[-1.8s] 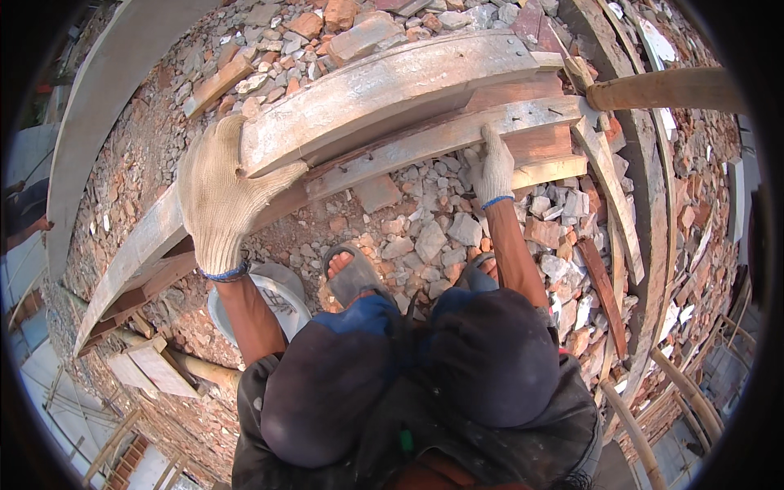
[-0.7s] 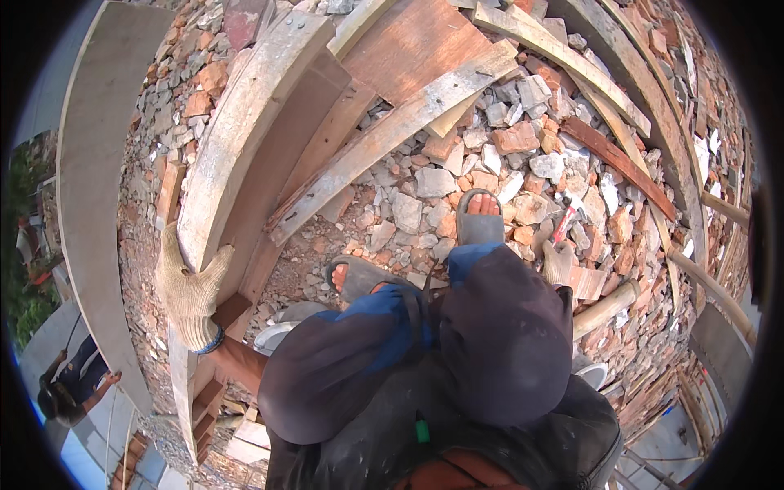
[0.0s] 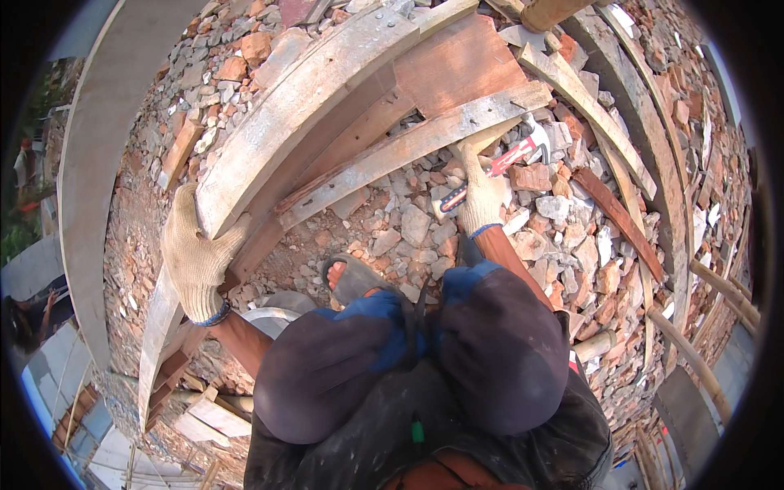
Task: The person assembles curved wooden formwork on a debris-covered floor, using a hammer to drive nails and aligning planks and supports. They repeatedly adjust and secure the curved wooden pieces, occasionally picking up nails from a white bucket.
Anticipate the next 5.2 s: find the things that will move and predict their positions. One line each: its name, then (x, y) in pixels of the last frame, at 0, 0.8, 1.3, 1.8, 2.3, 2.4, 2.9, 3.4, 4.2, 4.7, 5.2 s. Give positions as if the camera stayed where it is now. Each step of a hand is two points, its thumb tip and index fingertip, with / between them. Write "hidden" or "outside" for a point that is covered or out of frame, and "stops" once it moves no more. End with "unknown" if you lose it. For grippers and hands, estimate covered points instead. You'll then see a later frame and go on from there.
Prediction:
red-handled claw hammer: (502, 163) (498, 142) (504, 123) (530, 104) (425, 105) (431, 105) (405, 77) (546, 142) (469, 146) (431, 131) (555, 152)
narrow weathered plank with nails: (410, 145) (410, 145) (410, 145) (410, 145) (410, 145) (410, 145) (410, 145) (532, 138) (497, 194) stops
long plywood and timber formwork panel: (230, 230) (226, 227) (247, 208) (240, 225) (241, 227) (243, 225) (251, 216) (257, 206) (236, 228) (236, 221) (229, 232)
small reddish plywood panel with battens: (456, 66) (450, 68) (456, 54) (448, 39) stops
left hand: (233, 223)/(189, 186) (233, 223)/(193, 190) (233, 222)/(187, 186) (221, 228)/(175, 196) (247, 223)/(196, 189) (247, 222)/(196, 188) (219, 219)/(188, 179) (232, 218)/(190, 179) (257, 209)/(194, 184) (265, 200)/(206, 175) (263, 198)/(204, 180)
right hand: (466, 148)/(470, 157) (469, 136)/(476, 135) (474, 112)/(489, 115) (483, 90)/(500, 85) (429, 127)/(430, 104) (419, 132)/(423, 104) (398, 112)/(400, 82) (521, 156)/(529, 134) (456, 172)/(458, 158) (419, 155)/(426, 144) (486, 136)/(476, 137)

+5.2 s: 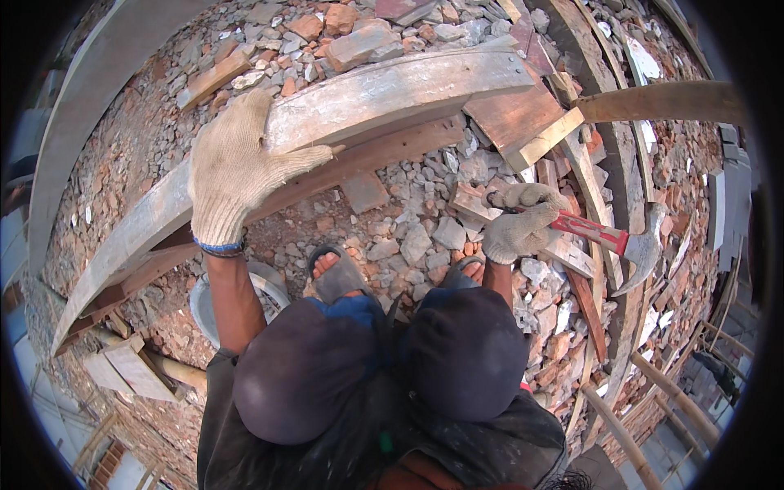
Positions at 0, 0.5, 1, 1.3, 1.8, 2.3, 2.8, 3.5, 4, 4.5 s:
red-handled claw hammer: (578, 228) (582, 200) (529, 180) (550, 220) (583, 227) (549, 181) (498, 172) (533, 182) (513, 160) (488, 237)
left hand: (335, 151)/(278, 100) (329, 155)/(275, 98) (337, 149)/(278, 102) (337, 149)/(279, 109) (332, 151)/(277, 111) (331, 150)/(279, 103) (340, 154)/(278, 118) (331, 156)/(276, 102) (332, 152)/(276, 106) (320, 150)/(267, 100)
right hand: (537, 193)/(524, 190) (545, 183)/(527, 189) (502, 182)/(493, 191) (503, 191)/(498, 192) (529, 189)/(509, 203) (521, 181)/(509, 198) (476, 178)/(479, 192) (489, 175)/(482, 186) (476, 167)/(477, 172) (436, 254)/(446, 253)

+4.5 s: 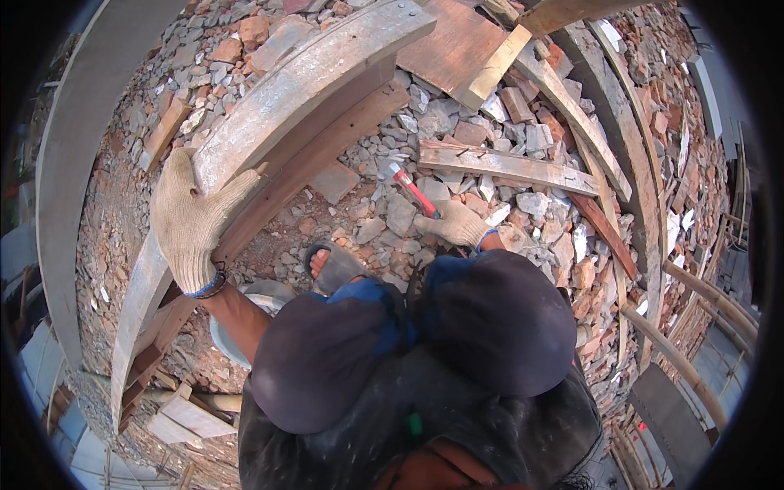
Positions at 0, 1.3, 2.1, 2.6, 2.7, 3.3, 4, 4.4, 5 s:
red-handled claw hammer: (420, 197) (419, 177) stops
narrow weathered plank with nails: (510, 167) (506, 165) (514, 163) (375, 115) (354, 122) (364, 122) (378, 111) stops
right hand: (417, 220)/(429, 215) (535, 163)/(527, 173) (546, 174)/(543, 162) (377, 120)/(381, 109) (364, 119)/(367, 113) (371, 115)/(368, 123) (388, 103)/(383, 109) (372, 123)/(369, 132) (437, 121)/(427, 122)

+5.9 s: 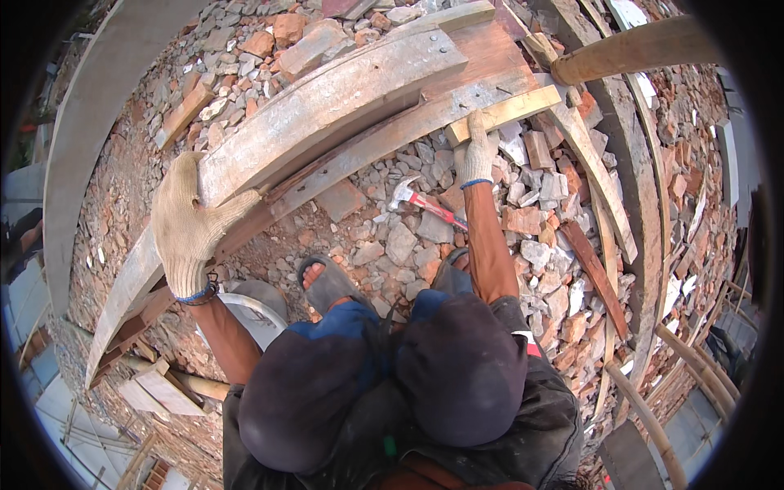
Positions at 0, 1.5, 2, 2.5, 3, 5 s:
red-handled claw hammer: (432, 207) (432, 207) (432, 207) (432, 207) (432, 207) (419, 229)
narrow weathered plank with nails: (398, 131) (398, 131) (397, 133) (378, 146) (381, 137) (358, 165)
small reddish plywood panel with battens: (488, 71) (474, 76) (457, 83) stops
left hand: (253, 196)/(199, 154) (258, 193)/(199, 146) (270, 182)/(207, 137) (261, 179)/(207, 153) (275, 181)/(212, 149) (206, 149)/(207, 157)
right hand: (475, 113)/(485, 109) (450, 138)/(477, 131) (384, 173)/(368, 142) (359, 197)/(342, 174) (338, 182)/(319, 163) (413, 250)/(420, 256)

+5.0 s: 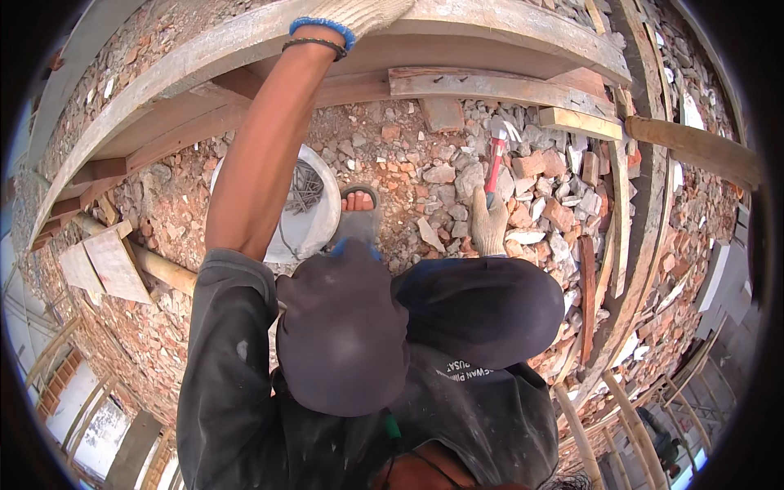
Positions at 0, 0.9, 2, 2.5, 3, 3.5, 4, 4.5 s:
red-handled claw hammer: (494, 171) (485, 137) (493, 152) (456, 172) (445, 148) (455, 157) (448, 173) (459, 127)
long plywood and timber formwork panel: (349, 51) (332, 52) (322, 53) stops
right hand: (474, 189)/(473, 199) (463, 154)/(468, 157) (470, 162)/(475, 177) (451, 189)/(463, 193) (461, 161)/(468, 148) (475, 161)/(481, 150) (475, 161)/(481, 148) (484, 139)/(491, 132)

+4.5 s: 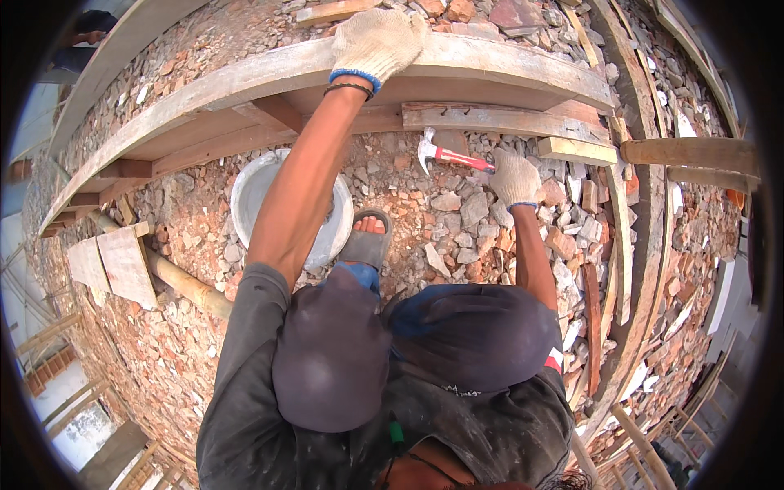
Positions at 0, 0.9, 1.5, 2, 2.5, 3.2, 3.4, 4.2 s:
red-handled claw hammer: (466, 160) (434, 209) stops
right hand: (490, 174)/(496, 167) (497, 113)/(490, 120) (495, 116)/(493, 120) (497, 121)/(499, 121) (498, 121)/(498, 126) (507, 120)/(502, 122) (498, 119)/(495, 122) (465, 110)/(453, 113)

